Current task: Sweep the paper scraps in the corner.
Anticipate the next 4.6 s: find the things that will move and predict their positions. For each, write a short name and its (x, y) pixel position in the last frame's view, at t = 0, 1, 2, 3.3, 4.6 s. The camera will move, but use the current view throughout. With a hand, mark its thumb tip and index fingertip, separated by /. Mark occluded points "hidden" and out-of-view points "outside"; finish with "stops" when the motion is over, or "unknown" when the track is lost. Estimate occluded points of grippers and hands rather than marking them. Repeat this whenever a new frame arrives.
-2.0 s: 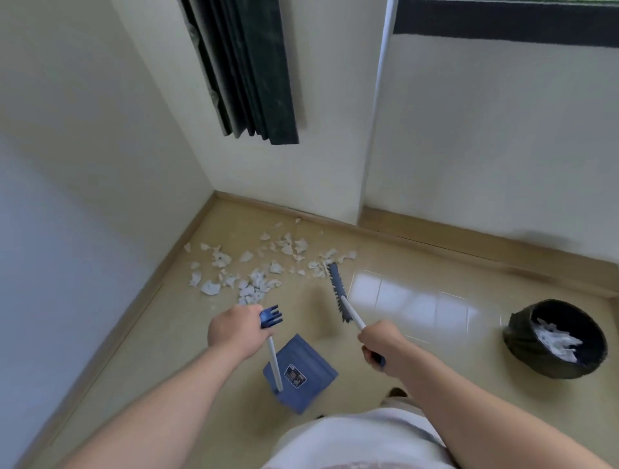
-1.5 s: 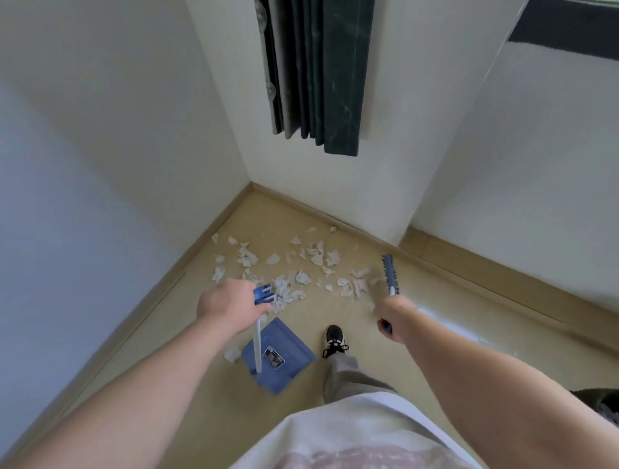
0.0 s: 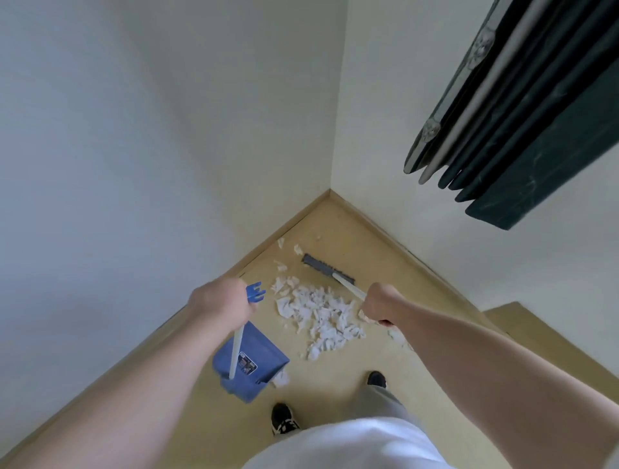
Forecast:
blue long-handled dustpan: (249, 362) (257, 266) (142, 437) outside outside
blue broom with white handle: (340, 279) (325, 214) (270, 355) outside outside
white paper scraps: (319, 314) (320, 277) (274, 364) (337, 324) (337, 324)
left hand: (249, 298)/(237, 305) (242, 256)/(232, 263) (142, 380)/(127, 391) outside outside
right hand: (381, 309)/(380, 316) (338, 235)/(340, 242) (352, 369)/(346, 374) outside outside

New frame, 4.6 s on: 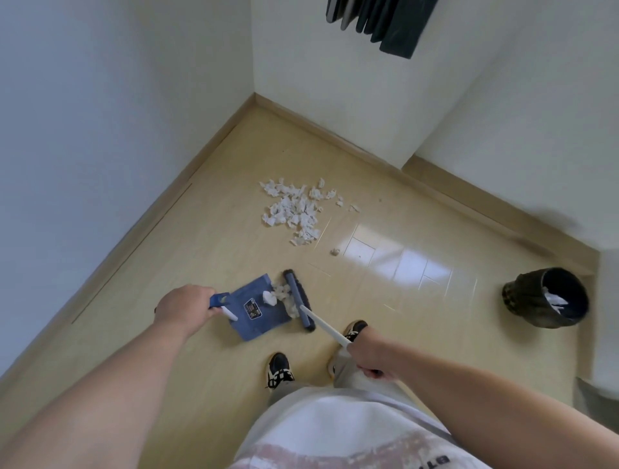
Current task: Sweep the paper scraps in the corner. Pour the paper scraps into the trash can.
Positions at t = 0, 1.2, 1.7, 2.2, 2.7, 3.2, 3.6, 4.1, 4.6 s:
blue long-handled dustpan: (254, 308) (424, 314) outside outside outside outside outside outside outside
blue broom with white handle: (311, 315) (508, 330) outside outside outside outside outside outside outside
small bunch of white paper scraps: (281, 298) (403, 298) (596, 342) outside outside outside outside outside outside
left hand: (221, 306)/(207, 308) (391, 293)/(382, 293) outside/(608, 315) outside outside outside outside outside outside
right hand: (362, 351)/(358, 361) (506, 389)/(493, 384) outside outside outside outside outside outside outside

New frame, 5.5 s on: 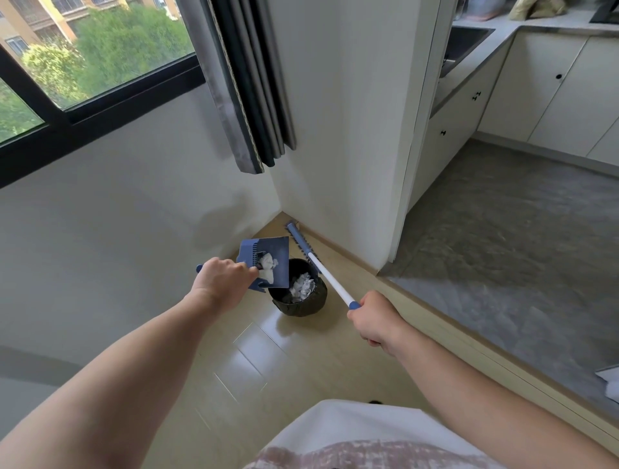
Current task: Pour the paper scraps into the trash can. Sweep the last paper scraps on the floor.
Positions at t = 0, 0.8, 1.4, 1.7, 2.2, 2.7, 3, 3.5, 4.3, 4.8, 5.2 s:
blue long-handled dustpan: (264, 262) (262, 258) (262, 254) (254, 252) (247, 259) (210, 300) (192, 387) outside outside outside outside
blue broom with white handle: (320, 266) (318, 265) (321, 266) (322, 266) (311, 261) (268, 264) (222, 326) outside outside outside outside
small bunch of white paper scraps: (267, 267) (272, 274) (299, 287) stops
left hand: (242, 274)/(254, 264) (240, 268)/(254, 258) (240, 264)/(254, 255) (239, 266)/(248, 262) (224, 267)/(232, 262) (180, 285)/(171, 292) (140, 380)/(124, 389) outside outside outside outside
right hand: (354, 310)/(356, 310) (354, 310)/(357, 311) (356, 311)/(359, 312) (357, 312)/(359, 312) (346, 307)/(348, 305) (315, 289)/(322, 279) (278, 326)/(283, 328) (228, 453)/(224, 468) outside outside outside

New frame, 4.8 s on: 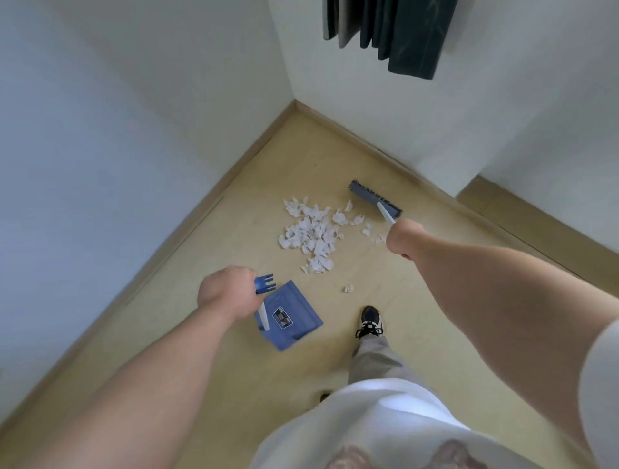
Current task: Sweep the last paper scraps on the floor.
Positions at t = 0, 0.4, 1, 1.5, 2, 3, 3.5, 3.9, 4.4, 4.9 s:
blue long-handled dustpan: (286, 314) (239, 304) (187, 319) (188, 321) (204, 317) (199, 324) (202, 324) (209, 320) (198, 326) (188, 327)
blue broom with white handle: (384, 212) (348, 243) (286, 316) (290, 319) (277, 357) (233, 361) (299, 334) (257, 350) (200, 372) (230, 335)
white paper scraps: (313, 233) (282, 234) (220, 276) (207, 300) (198, 312) (198, 312) (198, 312) (198, 312) (180, 328) (191, 323)
left hand: (253, 290)/(247, 293) (206, 269)/(201, 271) (166, 294)/(152, 296) (157, 303)/(143, 306) (170, 303)/(168, 301) (169, 304)/(166, 301) (170, 312)/(157, 312) (170, 310)/(160, 310) (171, 307)/(159, 307) (162, 315)/(146, 315)
right hand: (408, 242)/(410, 233) (386, 286)/(393, 280) (319, 389)/(323, 379) (327, 415)/(332, 397) (278, 410)/(269, 412) (246, 399)/(240, 398) (287, 380)/(297, 369) unknown

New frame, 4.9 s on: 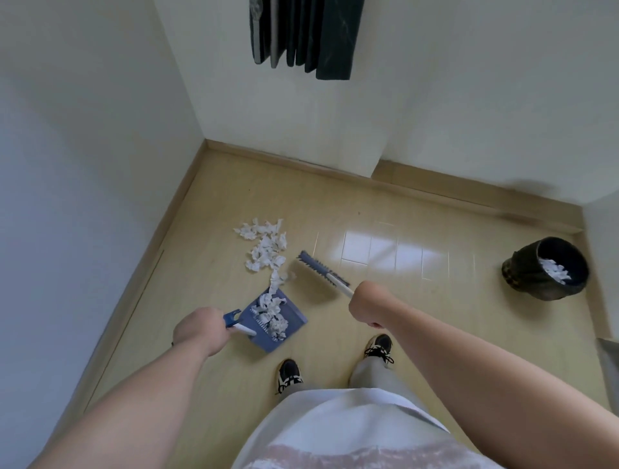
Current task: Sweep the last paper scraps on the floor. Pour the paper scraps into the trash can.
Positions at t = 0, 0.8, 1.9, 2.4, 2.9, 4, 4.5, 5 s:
blue long-handled dustpan: (270, 319) (256, 316) (259, 319) (292, 296) (390, 285) outside outside outside
blue broom with white handle: (335, 280) (311, 315) (312, 308) (379, 281) (488, 293) outside outside outside
white paper scraps: (271, 313) (257, 310) (260, 314) (293, 289) (388, 277) outside outside outside
left hand: (236, 323)/(218, 331) (223, 323)/(214, 331) (220, 330)/(208, 345) (249, 308)/(235, 322) (348, 261)/(344, 264) outside outside outside
right hand: (368, 307)/(367, 306) (362, 325)/(363, 333) (356, 314)/(352, 321) (408, 309)/(409, 315) (494, 336)/(503, 333) outside outside outside

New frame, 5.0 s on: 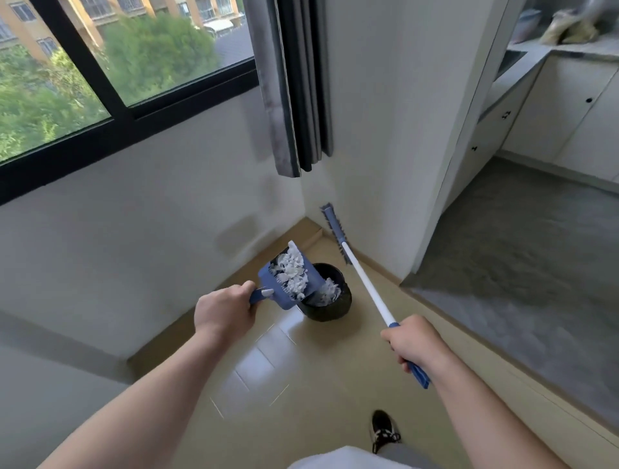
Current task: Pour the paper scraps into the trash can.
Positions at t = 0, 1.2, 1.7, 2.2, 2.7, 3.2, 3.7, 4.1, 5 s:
blue long-handled dustpan: (287, 278) (328, 259) (326, 255) (331, 255) (324, 249) (330, 244) (327, 240) (331, 240) (345, 237)
blue broom with white handle: (358, 268) (386, 258) (387, 260) (386, 261) (387, 258) (385, 255) (384, 255) (385, 257) (405, 260)
white paper scraps: (291, 272) (339, 265) (333, 261) (338, 261) (333, 253) (340, 257) (335, 255) (343, 262) (366, 273)
left hand: (254, 306)/(246, 304) (307, 278)/(306, 275) (309, 271)/(314, 264) (313, 271)/(324, 258) (313, 268)/(318, 266) (318, 268)/(322, 267) (317, 265)/(320, 265) (318, 270)/(319, 273) (330, 274)/(327, 279)
right hand: (391, 338)/(392, 343) (426, 305)/(425, 309) (428, 310)/(425, 315) (426, 309)/(423, 313) (426, 305)/(423, 311) (424, 300)/(421, 307) (421, 297)/(418, 304) (424, 301)/(422, 309) (443, 304)/(438, 309)

